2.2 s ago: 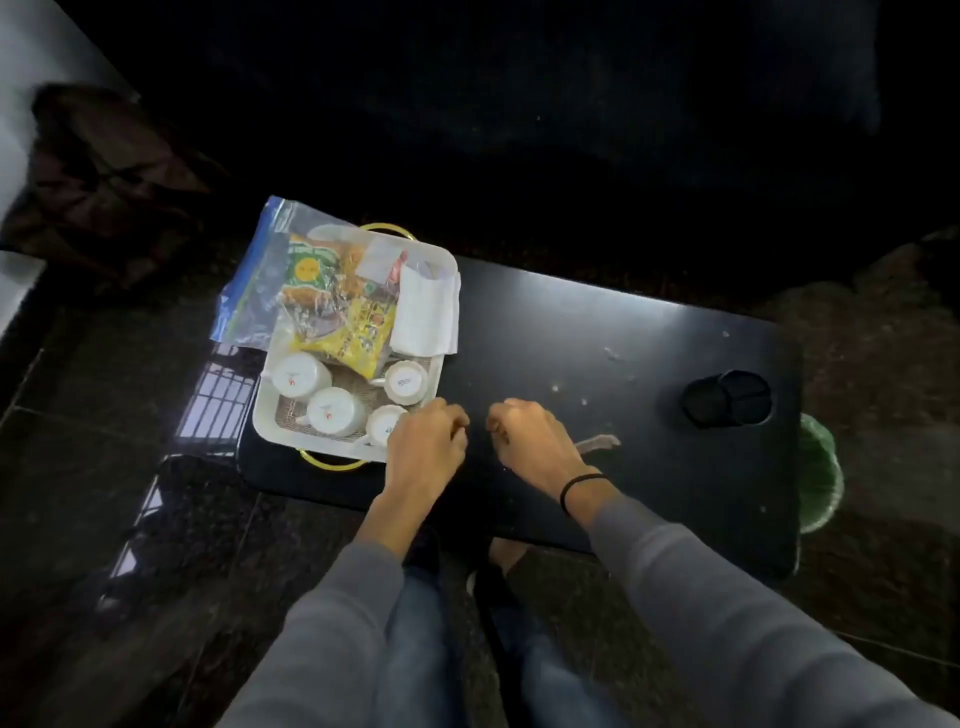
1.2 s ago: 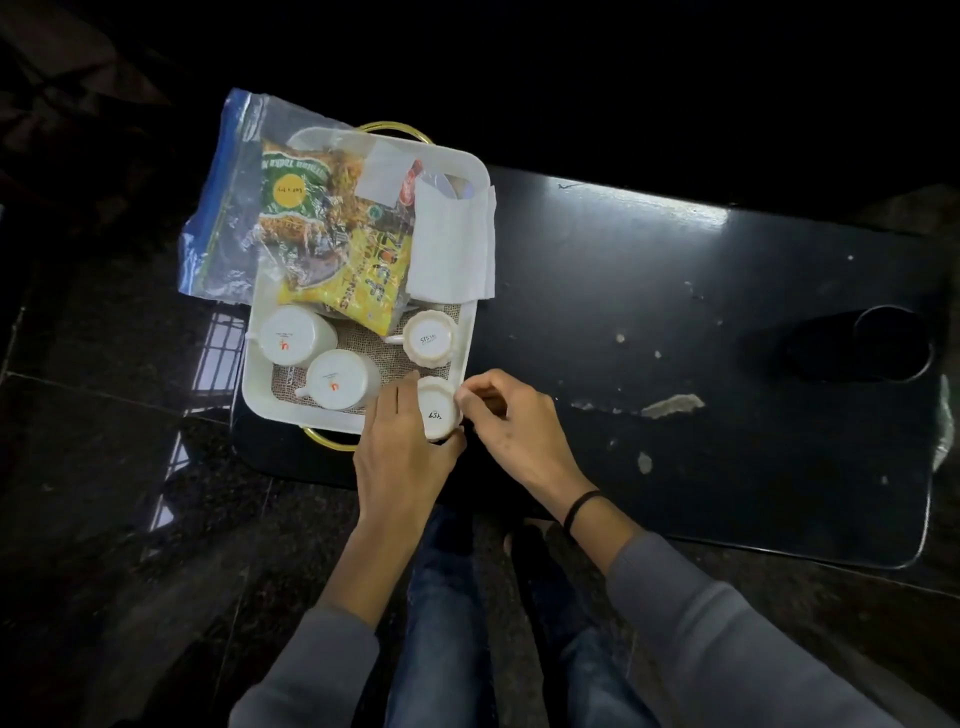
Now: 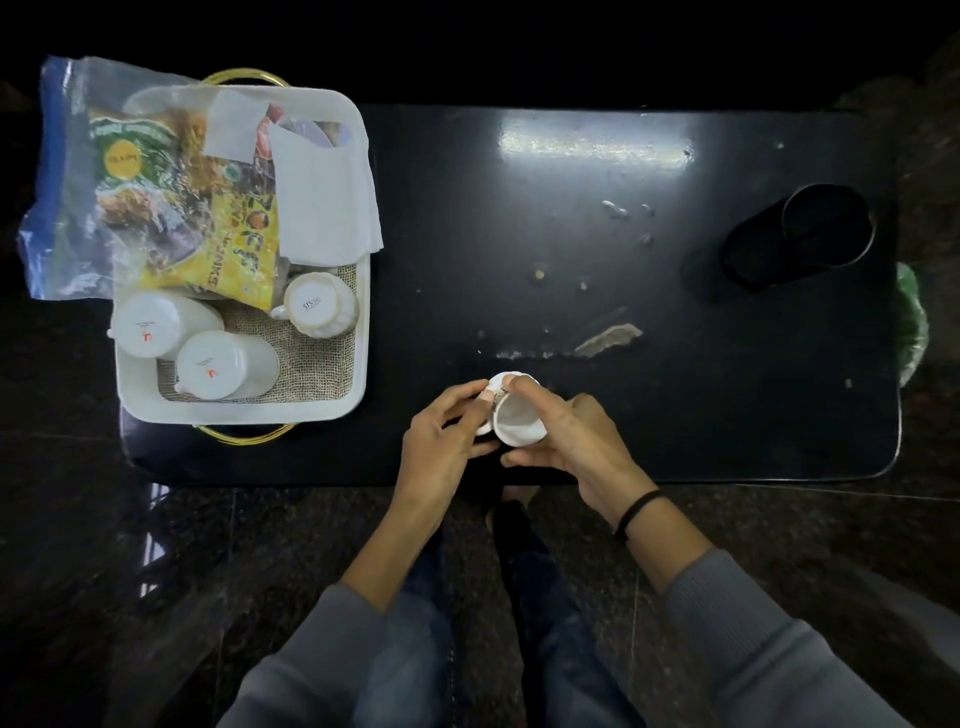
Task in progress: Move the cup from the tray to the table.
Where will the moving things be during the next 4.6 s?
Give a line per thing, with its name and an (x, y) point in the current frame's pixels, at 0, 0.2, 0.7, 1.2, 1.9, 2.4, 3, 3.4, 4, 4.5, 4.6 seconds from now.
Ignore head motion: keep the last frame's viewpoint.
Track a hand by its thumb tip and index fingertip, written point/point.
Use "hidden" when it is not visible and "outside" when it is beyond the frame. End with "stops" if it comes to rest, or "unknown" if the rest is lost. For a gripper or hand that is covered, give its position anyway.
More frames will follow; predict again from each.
small white patterned cup: (319, 303) (319, 303) (319, 303) (315, 296) (335, 301) (497, 309) (642, 388) (626, 392) (628, 404) (619, 398) (619, 398)
left hand: (489, 394)/(494, 382) (482, 386)/(490, 377) (471, 379)/(479, 375) (330, 323)/(328, 303) (316, 336)/(305, 264) (481, 291)/(487, 266) (575, 380)/(570, 356) (589, 414)/(594, 349) (598, 421)/(609, 344) (573, 385)/(574, 310) (538, 367)/(534, 298)
right hand: (503, 381)/(520, 408) (501, 369)/(517, 401) (509, 347)/(540, 396) (400, 309)/(431, 320) (305, 335)/(306, 271) (478, 352)/(473, 273) (624, 426)/(634, 365) (608, 426)/(618, 361) (615, 445)/(618, 372) (584, 408)/(579, 336) (545, 386)/(539, 322)

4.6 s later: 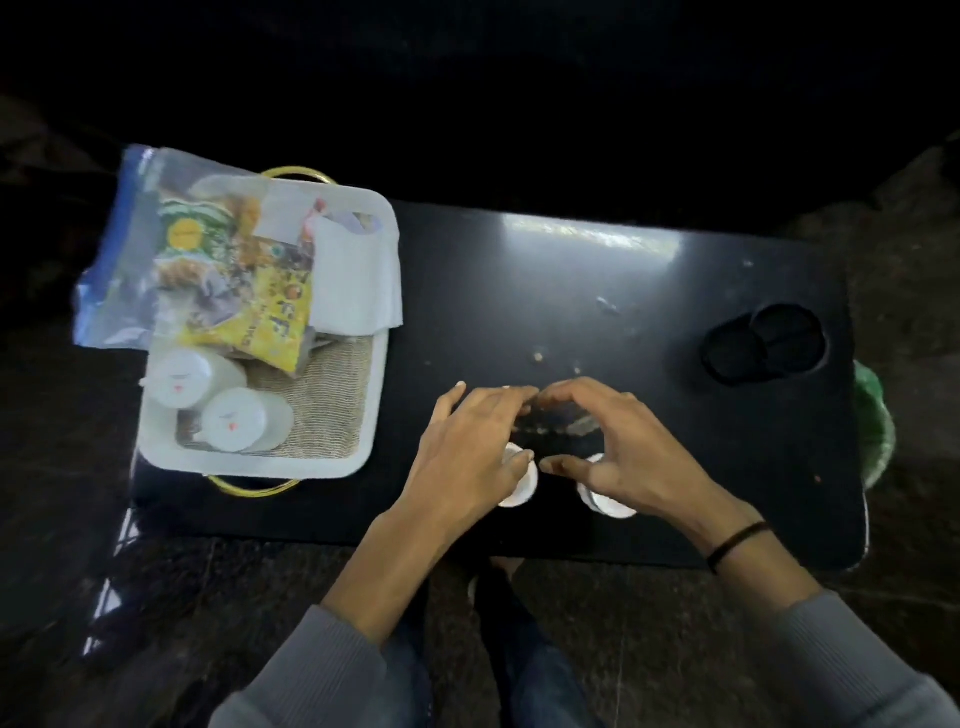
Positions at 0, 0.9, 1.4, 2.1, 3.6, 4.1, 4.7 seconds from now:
plain white mug: (246, 420) (247, 420) (274, 412) (499, 353) (509, 383) (502, 388) (502, 388)
left hand: (534, 445)/(533, 383) (261, 459)/(202, 420) (214, 437)/(222, 422) (439, 356)/(458, 332) (467, 391)/(478, 377) (427, 401)/(440, 371) (228, 395)/(141, 351)
right hand: (539, 464)/(536, 404) (253, 443)/(239, 380) (260, 448)/(249, 377) (500, 298)/(475, 331) (530, 334)/(511, 353) (473, 342)/(476, 350) (204, 388)/(196, 346)

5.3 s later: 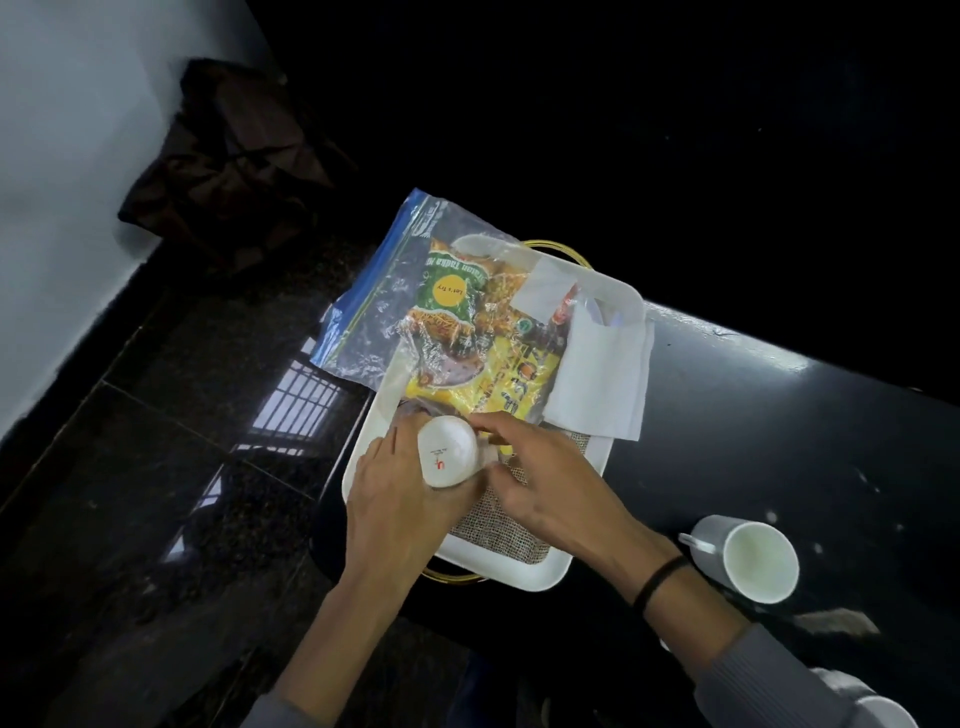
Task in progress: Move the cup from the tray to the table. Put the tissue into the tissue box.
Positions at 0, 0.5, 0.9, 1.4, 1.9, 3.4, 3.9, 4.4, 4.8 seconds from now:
plain white mug: (450, 452) (741, 469) outside (882, 617) (848, 608) (873, 617) stops
white tissues: (600, 372) (600, 372) (600, 372) (600, 372) (600, 372) (611, 360) (682, 364) (930, 538) outside
left hand: (499, 470)/(441, 421) (769, 450)/(723, 442) outside/(910, 559) (868, 626)/(853, 562) (843, 615)/(835, 540) (592, 377)/(574, 361) (695, 401)/(656, 395) outside outside
right hand: (484, 458)/(465, 412) (751, 525)/(762, 408) outside (876, 664)/(895, 572) (837, 653)/(846, 561) (609, 401)/(605, 372) (672, 407)/(727, 321) outside outside

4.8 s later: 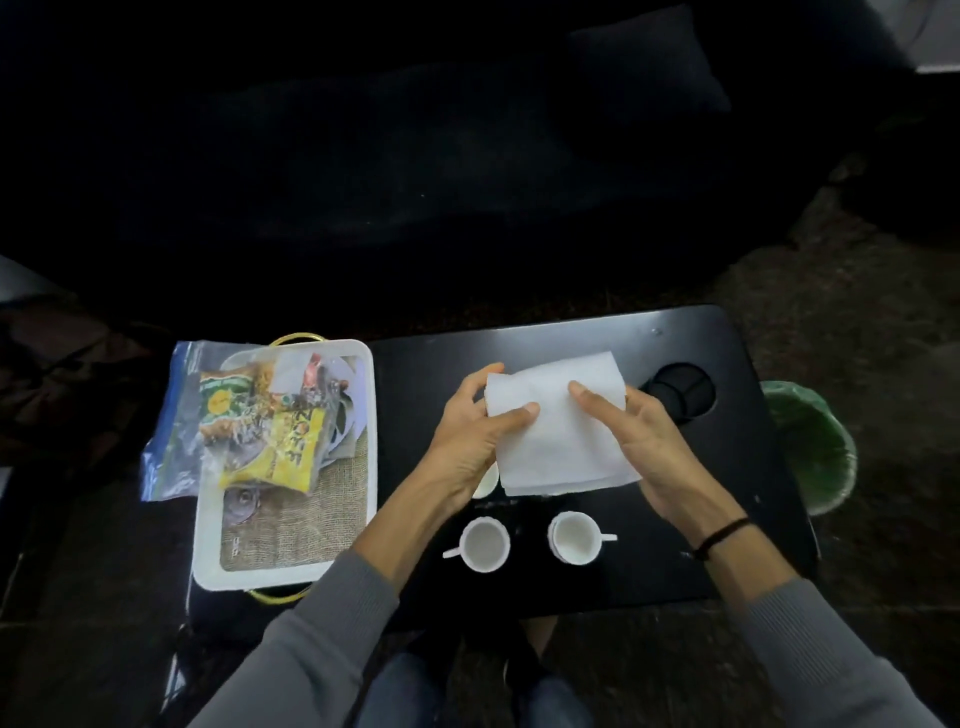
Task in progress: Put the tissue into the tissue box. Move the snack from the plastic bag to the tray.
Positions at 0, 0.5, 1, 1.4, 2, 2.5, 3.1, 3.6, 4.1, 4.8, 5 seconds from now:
white tissues: (561, 425) (628, 417) (699, 403) (688, 390) (682, 388) (696, 384) stops
green snack packet: (225, 404) (225, 404) (225, 404) (225, 404) (225, 404) (225, 404) (225, 404) (225, 404) (225, 404) (266, 408) (263, 413)
maroon and orange snack packet: (282, 387) (282, 387) (282, 387) (282, 387) (282, 387) (282, 387) (282, 387) (282, 387) (282, 387) (282, 412) (282, 421)
left hand: (537, 407)/(510, 372) (605, 420)/(601, 394) (631, 401)/(629, 383) (640, 393)/(640, 378) (638, 400)/(635, 389) (557, 410)/(556, 398) (247, 445)/(242, 433) (159, 453)/(123, 459) (144, 459)/(141, 429) (206, 498)/(195, 491) (204, 465)/(190, 447)
right hand: (573, 386)/(563, 381) (650, 428)/(642, 407) (744, 407)/(726, 388) (730, 383)/(728, 389) (707, 381)/(719, 374) (610, 391)/(623, 372) (276, 440)/(286, 434) (215, 450)/(222, 448) (194, 451)/(203, 445) (194, 442)/(208, 458) (205, 446)/(218, 459)

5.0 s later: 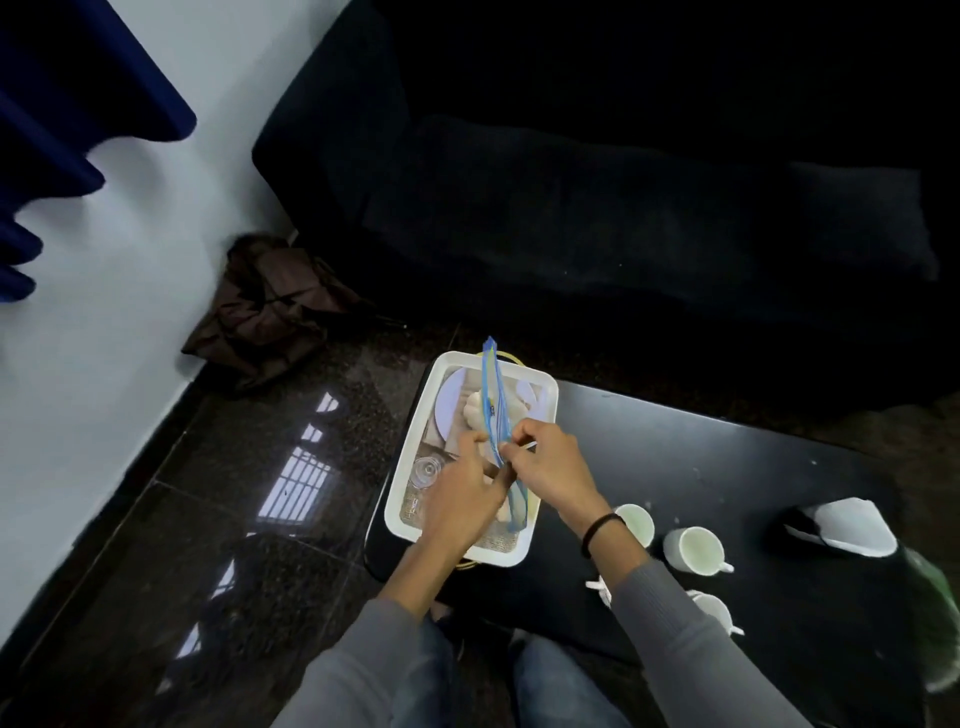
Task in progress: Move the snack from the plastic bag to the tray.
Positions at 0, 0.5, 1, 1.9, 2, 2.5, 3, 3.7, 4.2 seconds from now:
clear zip bag with blue seal: (501, 428) (505, 449) (512, 482) (559, 383) (539, 374) (529, 416) (559, 459) (472, 451) (398, 454)
yellow snack packet: hidden hidden (503, 482) (492, 375) (467, 361) (460, 378) (503, 380) (545, 418) (527, 401)
green snack packet: (509, 421) (510, 431) (511, 443) (503, 432) (485, 418) (468, 445) (481, 457) (414, 473) (344, 478)
maroon and orange snack packet: (500, 427) (512, 450) (495, 490) (550, 458) (547, 439) (518, 480) (517, 508) (451, 510) (377, 514)
left hand: (520, 460)/(493, 438) (479, 468)/(445, 422) (494, 410)/(475, 418) (440, 393)/(454, 422) (429, 392)/(455, 407) (434, 408)/(465, 413) (446, 405)/(476, 418) (395, 429)/(418, 441) (346, 451)/(355, 453)
right hand: (504, 441)/(509, 454) (542, 443)/(549, 453) (530, 410)/(540, 408) (554, 348)/(539, 366) (581, 326)/(561, 351) (595, 371)/(552, 403) (486, 403)/(500, 414) (526, 391)/(537, 396) (530, 381)/(541, 386)

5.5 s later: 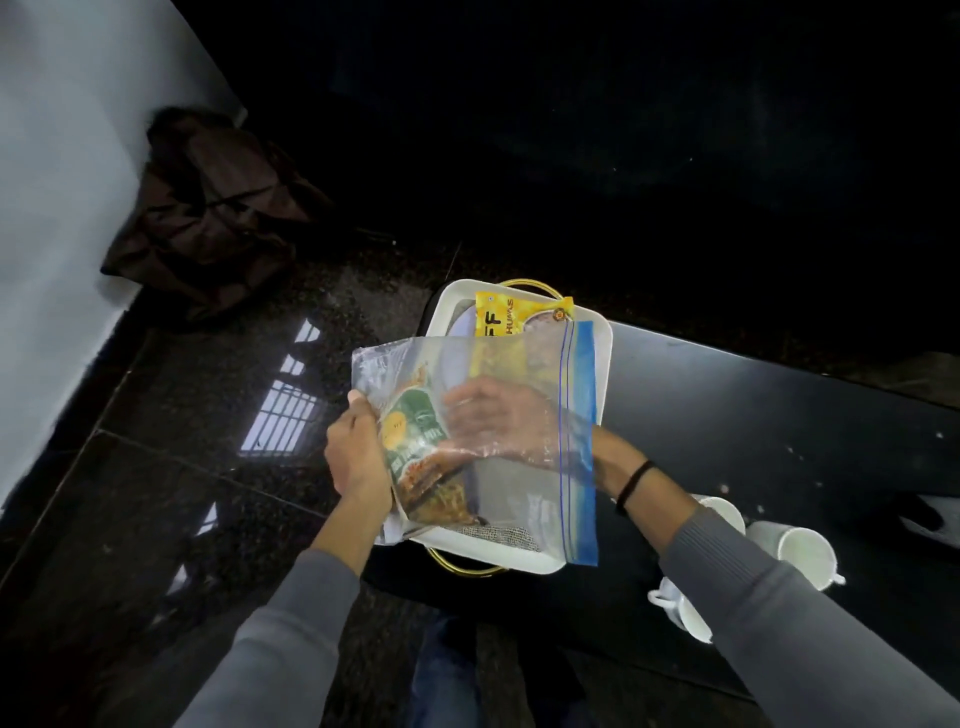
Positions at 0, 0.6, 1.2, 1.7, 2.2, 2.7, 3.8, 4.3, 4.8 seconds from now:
clear zip bag with blue seal: (475, 443) (500, 459) (457, 443) (421, 451) (425, 458) (447, 462) (535, 475) (526, 467) (432, 458)
green snack packet: (415, 440) (495, 407) (579, 402) (578, 381) (530, 407) (536, 415) stops
maroon and orange snack packet: (447, 498) (450, 486) (418, 498) (385, 514) (380, 521) (402, 522) hidden (556, 464) (621, 440)
left hand: (354, 392)/(387, 417) (374, 389)/(390, 418) (332, 423)/(361, 452) (311, 448)/(326, 458) (310, 454)/(329, 469) (334, 454)/(350, 466) (479, 427)/(484, 443) (460, 432)/(472, 452) (375, 435)/(388, 434)
right hand: (525, 405)/(508, 451) (574, 385)/(540, 410) (596, 406)/(599, 383) (611, 391)/(621, 382) (550, 409)/(553, 396) (530, 451)/(531, 433) unknown

